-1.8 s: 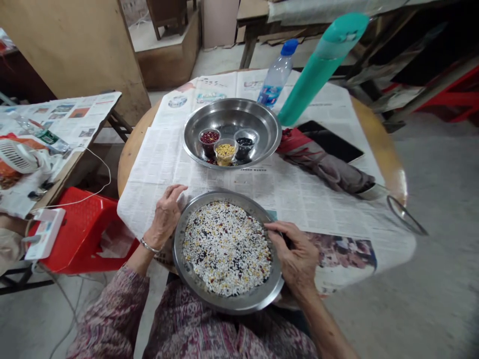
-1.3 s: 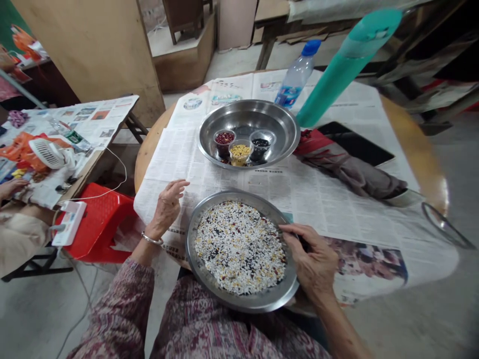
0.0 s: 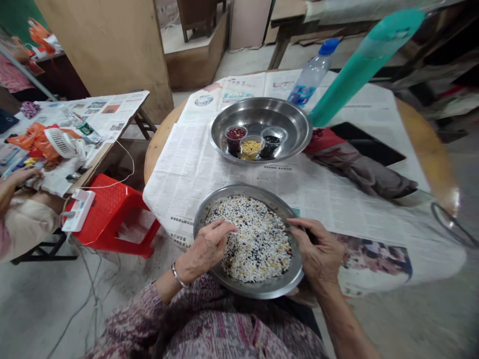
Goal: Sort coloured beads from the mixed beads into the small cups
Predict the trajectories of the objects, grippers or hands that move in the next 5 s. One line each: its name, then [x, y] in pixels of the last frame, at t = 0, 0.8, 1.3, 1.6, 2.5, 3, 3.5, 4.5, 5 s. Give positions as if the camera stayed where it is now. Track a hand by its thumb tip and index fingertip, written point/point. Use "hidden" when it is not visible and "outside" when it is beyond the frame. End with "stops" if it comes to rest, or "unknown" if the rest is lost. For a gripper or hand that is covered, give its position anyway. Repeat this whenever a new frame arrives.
left hand: [225, 233]/[240, 233] [257, 260]/[263, 261] [238, 245]/[245, 237] [249, 257]/[256, 255] [247, 242]/[250, 240] [252, 236]/[260, 221] [235, 237]/[237, 241] [245, 248]/[257, 241] [243, 254]/[258, 245]

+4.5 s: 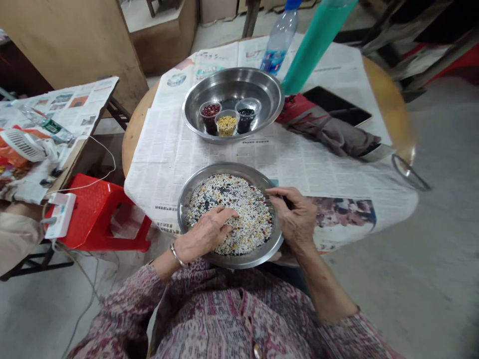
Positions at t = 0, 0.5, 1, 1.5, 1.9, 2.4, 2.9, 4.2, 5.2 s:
left hand: [229, 226]/[239, 218] [227, 232]/[240, 221] [237, 221]/[243, 223] [243, 243]/[251, 232] [249, 213]/[251, 211] [236, 205]/[239, 201] [267, 224]/[267, 216] [264, 215]/[263, 205] [222, 208]/[223, 207]

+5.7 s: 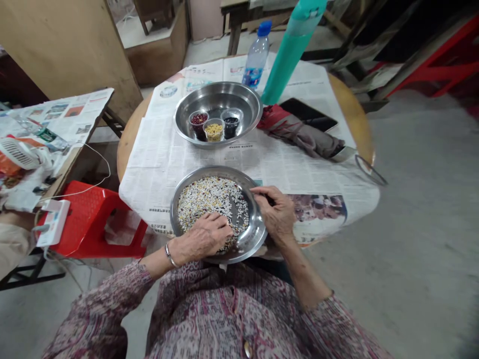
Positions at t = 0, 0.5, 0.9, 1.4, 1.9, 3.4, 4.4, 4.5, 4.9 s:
left hand: [230, 237]/[229, 236] [230, 237]/[231, 236] [231, 235]/[231, 235] [231, 233]/[230, 232] [232, 231]/[229, 230] [230, 229]/[228, 228] [213, 220]/[217, 222] [211, 216]/[215, 217] [217, 200]/[220, 201]

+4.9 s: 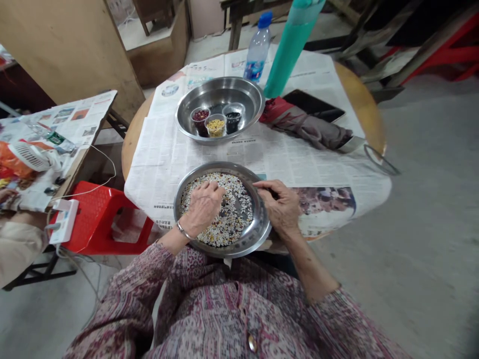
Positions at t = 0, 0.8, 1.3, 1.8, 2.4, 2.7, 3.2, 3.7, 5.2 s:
left hand: [220, 195]/[223, 197] [227, 206]/[228, 207] [226, 201]/[226, 205] [223, 202]/[223, 205] [225, 211]/[226, 207] [219, 205]/[222, 203] [220, 199]/[220, 204] [204, 216]/[204, 219] [209, 211]/[211, 216]

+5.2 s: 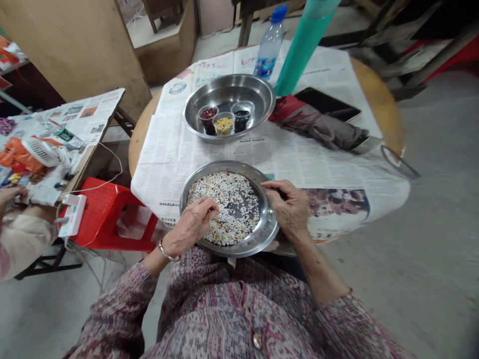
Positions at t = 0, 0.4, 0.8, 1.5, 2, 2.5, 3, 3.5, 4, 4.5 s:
left hand: [215, 209]/[217, 214] [216, 211]/[219, 216] [221, 210]/[223, 212] [221, 204]/[220, 207] [222, 202]/[220, 205] [220, 197]/[219, 197] [218, 190]/[217, 190] [212, 189]/[215, 191] [210, 201]/[215, 202] [216, 203]/[220, 206]

